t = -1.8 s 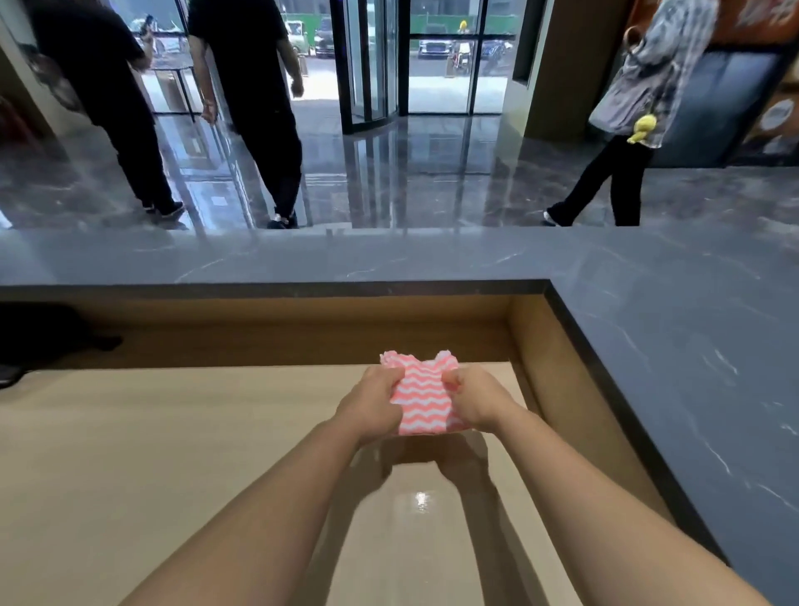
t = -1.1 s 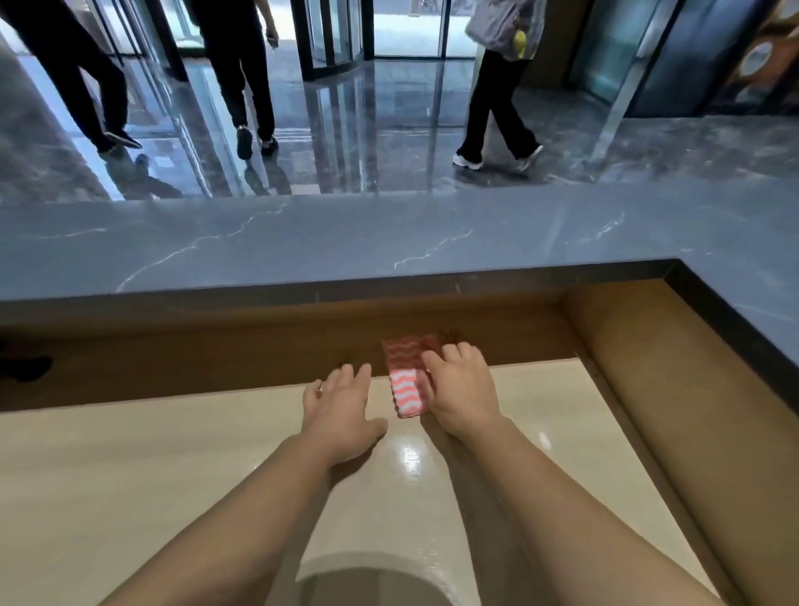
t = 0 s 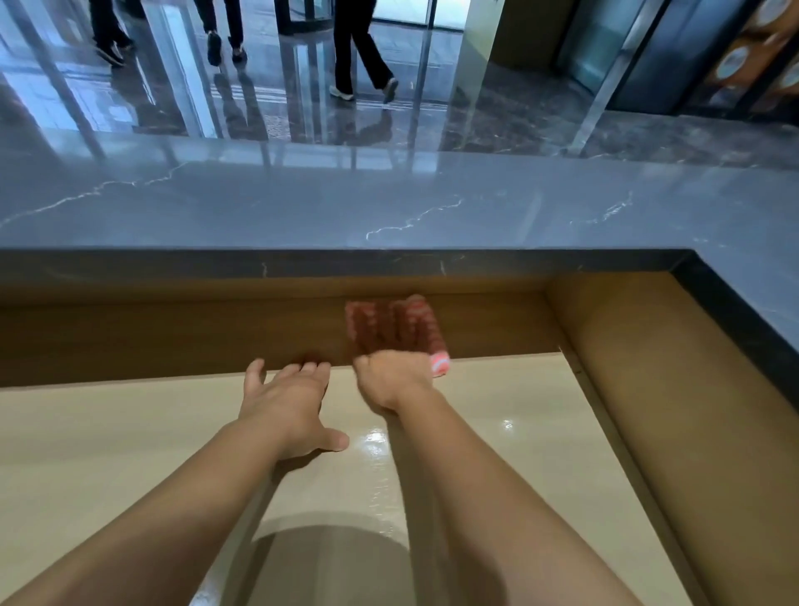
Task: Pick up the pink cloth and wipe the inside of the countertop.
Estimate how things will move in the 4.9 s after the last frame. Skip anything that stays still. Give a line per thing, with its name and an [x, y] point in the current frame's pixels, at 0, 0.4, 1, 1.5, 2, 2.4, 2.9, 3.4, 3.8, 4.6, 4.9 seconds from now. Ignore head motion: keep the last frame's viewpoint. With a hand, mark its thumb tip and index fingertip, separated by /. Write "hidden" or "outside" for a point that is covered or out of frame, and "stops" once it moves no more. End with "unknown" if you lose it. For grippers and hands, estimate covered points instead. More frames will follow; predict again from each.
pink and white zigzag cloth: [397, 339] [520, 347] [377, 392] [569, 412] [372, 458] [565, 438] [386, 501] [593, 467] [416, 544] [560, 558] outside
left hand: [351, 430]/[328, 353] [350, 429]/[325, 354] [336, 450]/[304, 369] [368, 519]/[337, 408] [338, 590]/[309, 460] [335, 590]/[307, 456] [333, 589]/[310, 458] [335, 586]/[305, 457] outside/[306, 537] outside/[312, 573] outside/[310, 596]
right hand: [368, 357]/[367, 369] [493, 354]/[494, 368] [328, 400]/[336, 357] [526, 402]/[535, 365] [318, 479]/[324, 419] [520, 435]/[525, 391] [329, 522]/[341, 448] [545, 463]/[554, 413] [355, 556]/[371, 482] [507, 535]/[533, 480] outside/[340, 561]

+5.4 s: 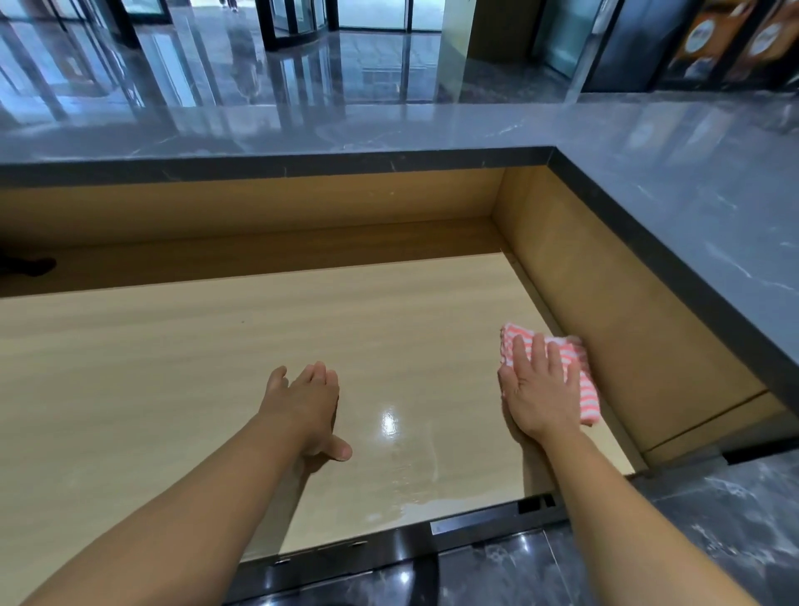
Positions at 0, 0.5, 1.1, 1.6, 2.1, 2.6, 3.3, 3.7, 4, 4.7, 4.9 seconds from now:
pink and white zigzag cloth: [549, 374] [396, 405] [528, 412] [477, 443] [506, 449] [544, 437] [326, 474] [367, 453] [396, 436] [407, 405] [387, 406]
left hand: [350, 451]/[329, 370] [348, 449]/[329, 370] [352, 441]/[336, 375] [324, 491]/[318, 473] [323, 494]/[320, 474] [322, 490]/[323, 478] [191, 490]/[208, 452] [191, 477]/[202, 434] [188, 474]/[207, 421] [174, 479]/[198, 424] [174, 480]/[198, 423]
right hand: [508, 364]/[521, 333] [356, 424]/[355, 376] [485, 399]/[502, 363] [437, 451]/[434, 402] [463, 438]/[479, 394] [500, 440]/[498, 394] [270, 482]/[298, 418] [317, 470]/[335, 406] [355, 418]/[383, 380] [369, 401]/[386, 360] [347, 392]/[374, 357]

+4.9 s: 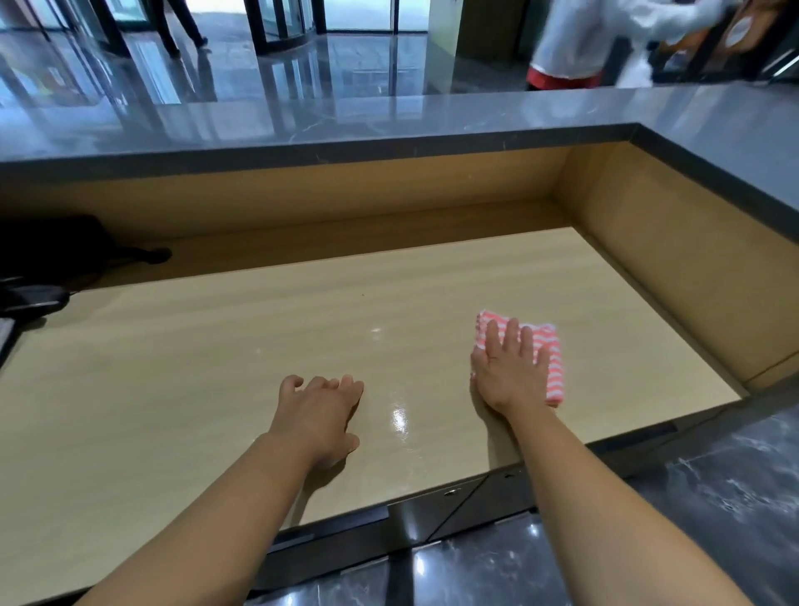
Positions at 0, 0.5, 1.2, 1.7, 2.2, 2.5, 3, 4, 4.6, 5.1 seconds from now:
pink and white zigzag cloth: [518, 357] [410, 345] [378, 315] [494, 281] [371, 284] [475, 254] [357, 269] [357, 248] [363, 239] [255, 260]
left hand: [354, 427]/[358, 381] [341, 393]/[337, 355] [341, 357]/[316, 309] [351, 340]/[323, 298] [349, 340]/[325, 294] [351, 340]/[324, 295] [348, 339]/[322, 293] [328, 315]/[297, 269] [268, 327]/[236, 279] [245, 344]/[218, 291]
right hand: [481, 347]/[496, 318] [381, 358]/[374, 322] [346, 322]/[349, 289] [463, 279]/[466, 255] [346, 296]/[338, 269] [446, 254]/[448, 235] [330, 275]/[323, 253] [335, 252]/[340, 262] [336, 253]/[346, 266] [229, 267]/[230, 273]

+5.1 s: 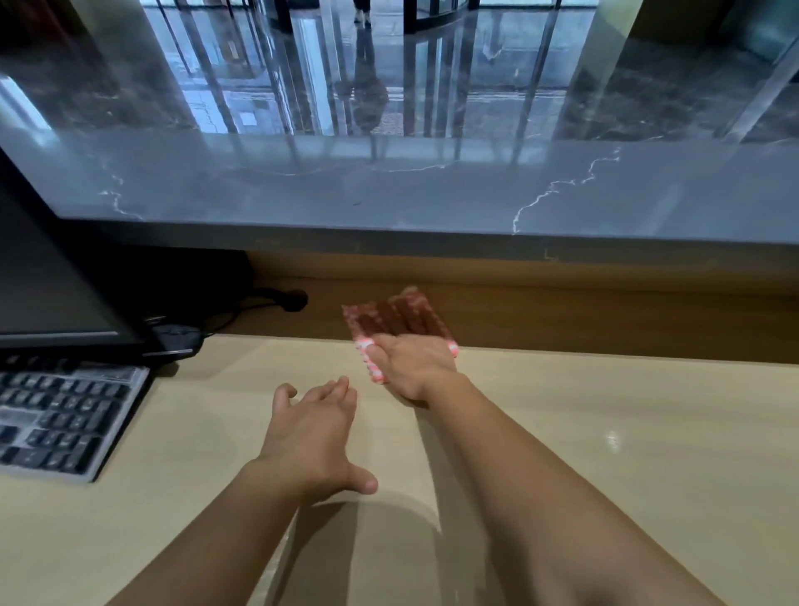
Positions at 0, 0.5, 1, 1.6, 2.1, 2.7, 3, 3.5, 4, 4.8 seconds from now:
pink and white zigzag cloth: [401, 334] [581, 351] [398, 392] [592, 399] [430, 439] [576, 466] [389, 515] [665, 561] [379, 605] outside
left hand: [381, 476]/[355, 377] [387, 471]/[361, 378] [388, 527]/[366, 438] [414, 602]/[377, 508] outside/[373, 517] outside/[370, 520] outside/[359, 588] outside/[343, 569] outside outside
right hand: [372, 343]/[369, 340] [540, 352]/[548, 357] [364, 408]/[358, 365] [540, 395]/[564, 350] [396, 461]/[387, 410] [529, 453]/[553, 406] [340, 534]/[348, 469] [610, 544]/[624, 484] outside/[333, 547] outside/[582, 602]

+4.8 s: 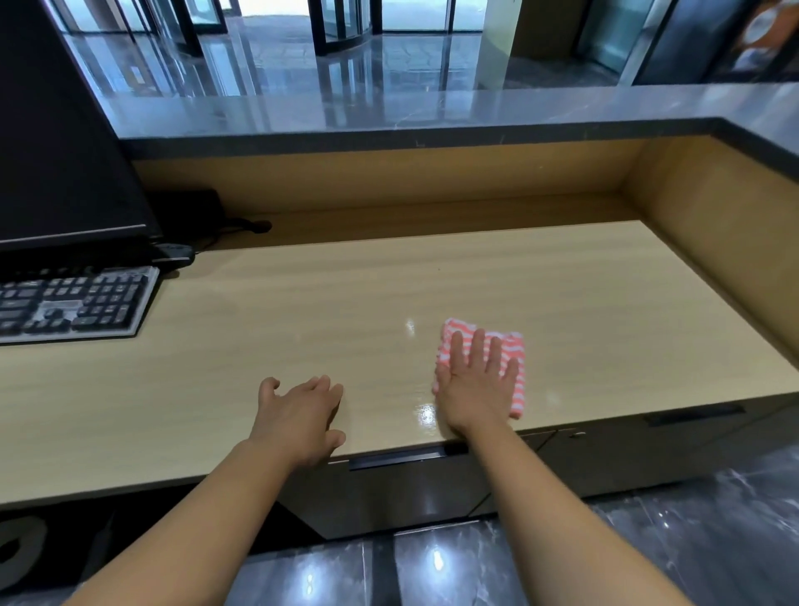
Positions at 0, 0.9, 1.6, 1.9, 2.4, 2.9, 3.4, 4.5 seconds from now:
pink and white zigzag cloth: [481, 366] [541, 389] [255, 421] [384, 347] [255, 382] [379, 266] [271, 305] [341, 277]
left hand: [340, 421]/[337, 392] [282, 417]/[301, 419] [170, 435]/[180, 396] [194, 421]/[201, 383] [201, 390]/[198, 359] [243, 329]/[237, 308] [226, 306]/[219, 286] [294, 289]/[288, 271]
right hand: [444, 364]/[462, 327] [501, 382]/[517, 347] [212, 450]/[210, 408] [349, 354]/[353, 321] [209, 412]/[201, 375] [350, 274]/[351, 252] [247, 331]/[227, 314] [312, 288]/[307, 269]

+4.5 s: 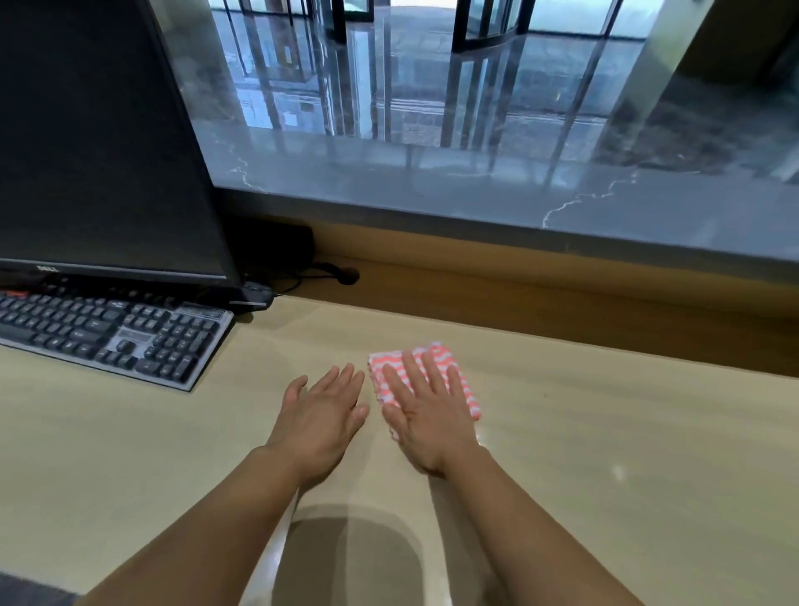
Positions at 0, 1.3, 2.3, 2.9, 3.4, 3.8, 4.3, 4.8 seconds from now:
pink and white zigzag cloth: [423, 387] [634, 538] [605, 225] [330, 181] [462, 188] [598, 207] [372, 181] [364, 154]
left hand: [364, 398]/[364, 363] [459, 419]/[461, 370] [405, 215]/[397, 169] [271, 204]/[278, 144] [339, 189]/[366, 146] [352, 200]/[378, 169] [281, 203]/[304, 144] [288, 201]/[307, 144]
right hand: [385, 400]/[387, 359] [597, 533]/[581, 476] [578, 223]/[560, 211] [296, 186]/[291, 171] [442, 200]/[421, 180] [569, 205]/[552, 187] [338, 189]/[341, 171] [332, 159]/[336, 130]

